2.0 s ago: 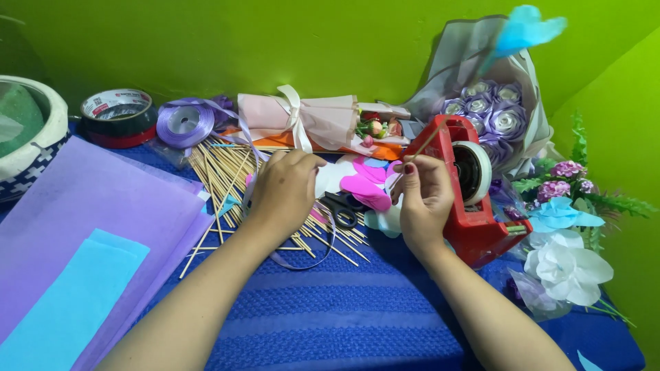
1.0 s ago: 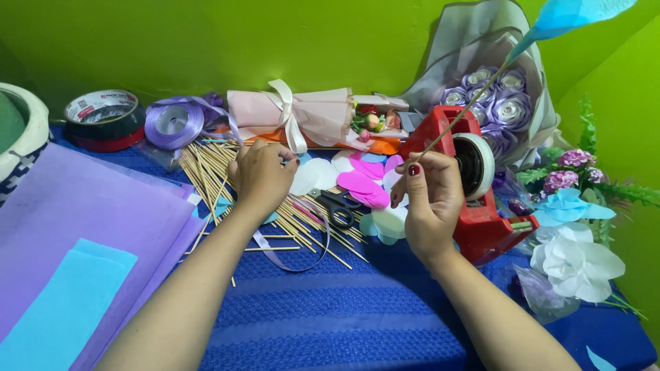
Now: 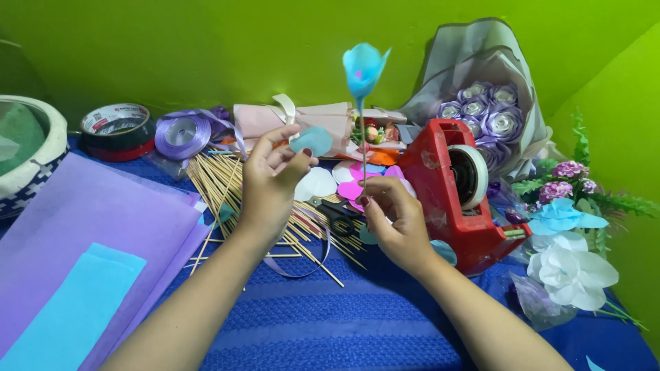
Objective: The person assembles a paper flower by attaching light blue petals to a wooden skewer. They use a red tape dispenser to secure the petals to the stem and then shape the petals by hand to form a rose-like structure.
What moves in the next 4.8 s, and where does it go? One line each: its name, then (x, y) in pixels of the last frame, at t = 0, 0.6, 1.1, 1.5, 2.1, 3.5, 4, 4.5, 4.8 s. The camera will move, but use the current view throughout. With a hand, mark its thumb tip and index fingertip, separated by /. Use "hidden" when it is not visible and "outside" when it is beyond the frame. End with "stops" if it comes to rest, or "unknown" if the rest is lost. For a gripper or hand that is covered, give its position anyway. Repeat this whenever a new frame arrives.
light blue paper flower on a wooden skewer: (362, 82) (362, 158) (368, 144) (351, 148) (352, 138) (398, 199) (360, 177) (304, 182) (279, 187)
light blue paper petal: (311, 141) (331, 147) (328, 144) (312, 132) (315, 119) (374, 183) (348, 161) hidden hidden
left hand: (311, 150)/(297, 131) (339, 157)/(333, 141) (326, 158)/(349, 141) (316, 154)/(319, 125) (306, 150)/(340, 150) (375, 204)/(378, 176) (346, 203)/(356, 175) (315, 216)/(308, 205) (309, 195)/(308, 201)
right hand: (367, 199)/(363, 186) (361, 205)/(352, 195) (360, 206)/(352, 198) (356, 212)/(346, 202) (360, 211)/(346, 200) (371, 206)/(366, 205) (367, 207)/(362, 217) (361, 214)/(341, 211) (359, 212)/(341, 208)

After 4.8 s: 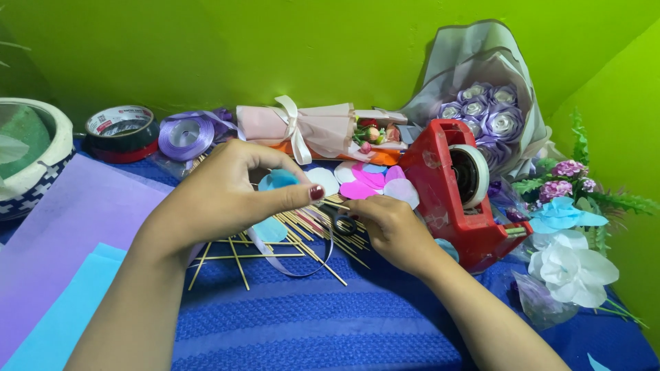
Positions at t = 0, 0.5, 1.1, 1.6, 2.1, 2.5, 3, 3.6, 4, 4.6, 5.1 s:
light blue paper flower on a wooden skewer: (283, 188) (289, 196) (286, 203) (289, 199) (280, 181) (281, 173) (283, 169) (359, 218) (357, 226) (357, 232) (369, 242)
left hand: (313, 195)/(312, 201) (313, 161)/(301, 201) (319, 171)/(303, 210) (281, 169)/(311, 163) (294, 182)/(313, 167) (298, 186)/(307, 175) (293, 181)/(299, 172) (370, 218)/(371, 221) (372, 227)/(371, 228) (372, 229)/(371, 232) (389, 240)/(381, 240)
right hand: (361, 212)/(343, 208) (359, 214)/(346, 211) (357, 214)/(345, 207) (371, 206)/(356, 197) (385, 196)/(358, 182) (389, 193)/(363, 178) (375, 198)/(383, 167) (505, 215)/(502, 238) (525, 228)/(517, 243) (506, 246)/(499, 254) (510, 285)/(501, 283)

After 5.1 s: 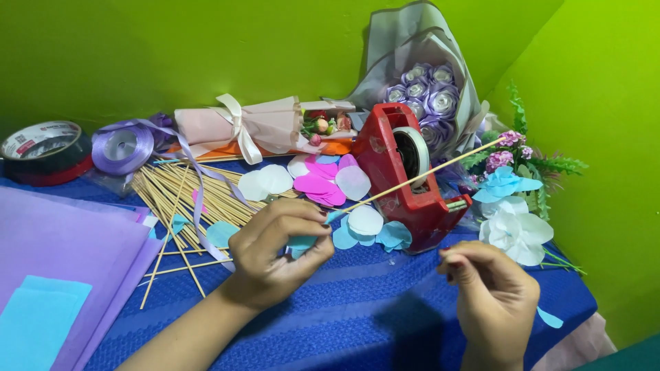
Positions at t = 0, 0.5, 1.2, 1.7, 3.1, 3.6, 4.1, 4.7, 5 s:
light blue paper flower on a wooden skewer: (311, 233) (345, 251) (348, 269) (354, 251) (323, 186) (285, 173) (298, 181) (300, 182) (309, 178)
left hand: (331, 228)/(322, 230) (335, 284)/(341, 274) (323, 331)/(344, 299) (342, 275)/(344, 265) (291, 186)/(313, 174) (248, 185)/(269, 173) (272, 181)/(286, 161) (291, 190)/(298, 173) (292, 186)/(296, 163)
right hand: (452, 255)/(445, 254) (371, 266)/(378, 233) (362, 265)/(393, 224) (368, 258)/(403, 215) (348, 183)/(335, 172) (309, 156)/(295, 162) (316, 168)/(305, 173) (323, 169)/(308, 176) (330, 167)/(315, 172)

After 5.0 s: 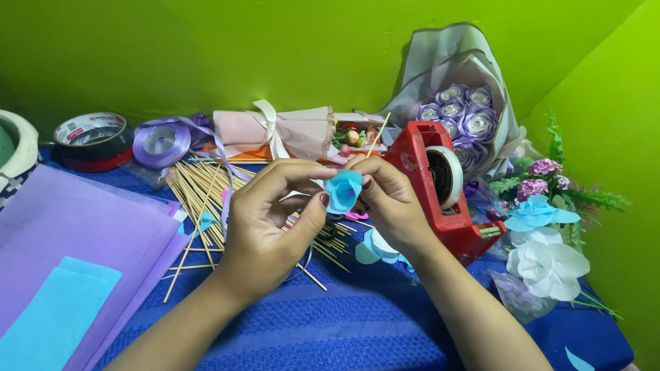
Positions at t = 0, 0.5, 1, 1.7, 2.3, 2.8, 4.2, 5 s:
light blue paper flower on a wooden skewer: (343, 191) (352, 186) (322, 201) (400, 190) (358, 164) (415, 169) (374, 237) (385, 226)
light blue paper petal: (242, 237) (242, 237) (242, 237) (242, 237) (242, 237) (260, 238) hidden hidden
left hand: (327, 197)/(333, 175) (331, 203)/(330, 168) (322, 194)/(326, 161) (341, 235)/(343, 233) (358, 248)/(354, 241) (243, 225)/(254, 225) (351, 215)/(335, 227) (343, 218)/(361, 191)
right hand: (364, 181)/(347, 184) (364, 183)/(353, 183) (350, 189)/(334, 189) (433, 178)/(412, 170) (385, 155)/(363, 155) (400, 169)/(381, 155) (335, 214)/(324, 220) (354, 214)/(359, 206)

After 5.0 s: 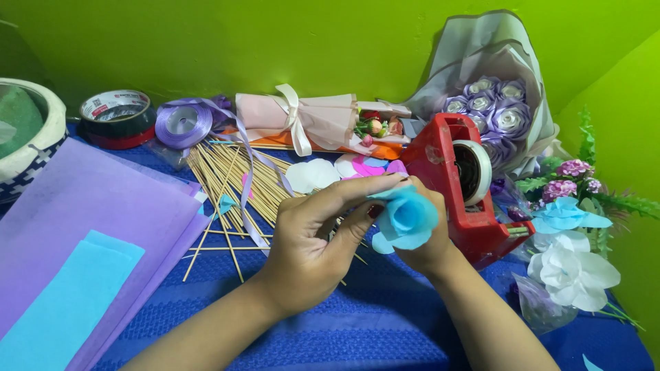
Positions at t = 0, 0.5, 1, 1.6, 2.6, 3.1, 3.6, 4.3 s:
light blue paper flower on a wooden skewer: (408, 218) (410, 191) (379, 165) (363, 157) (374, 156) (373, 159) (369, 159) (322, 196)
light blue paper petal: (390, 193) (377, 181) (358, 161) (342, 153) (349, 155) hidden hidden hidden
left hand: (377, 207)/(397, 181) (368, 199)/(380, 171) (363, 188)/(366, 144) (359, 179)/(350, 136) (353, 175)/(364, 143) (351, 173)/(359, 148) (351, 174)/(359, 151) (317, 178)/(345, 166)
right hand: (377, 205)/(383, 197) (381, 191)/(377, 198) (371, 176)/(366, 176) (362, 176)/(367, 178) (362, 187)/(386, 154) (363, 195)/(380, 162) (365, 196)/(375, 164) (364, 192)/(343, 182)

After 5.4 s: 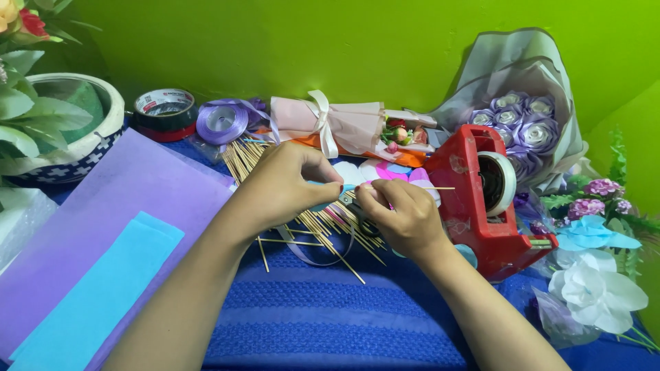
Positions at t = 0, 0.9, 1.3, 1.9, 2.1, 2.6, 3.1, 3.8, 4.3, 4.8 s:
light blue paper flower on a wooden skewer: (348, 190) (335, 175) (324, 163) (377, 223) (372, 218) (375, 221) (380, 232) (413, 245) (419, 262) (415, 268)
left hand: (345, 189)/(342, 185) (351, 182)/(348, 170) (338, 171)/(340, 159) (386, 217)/(381, 221) (382, 213)/(378, 214) (388, 217)/(379, 219) (395, 226)/(385, 230) (403, 259)/(397, 254) (413, 284)/(390, 286) (404, 309)/(394, 297)
right hand: (368, 191)/(354, 190) (380, 179)/(373, 174) (462, 177)/(472, 178) (533, 223)/(529, 251) (543, 236)/(535, 255) (532, 252)/(532, 269) (536, 255)/(537, 274) (452, 269)/(451, 276) (429, 273)/(422, 275) (421, 267)/(424, 283)

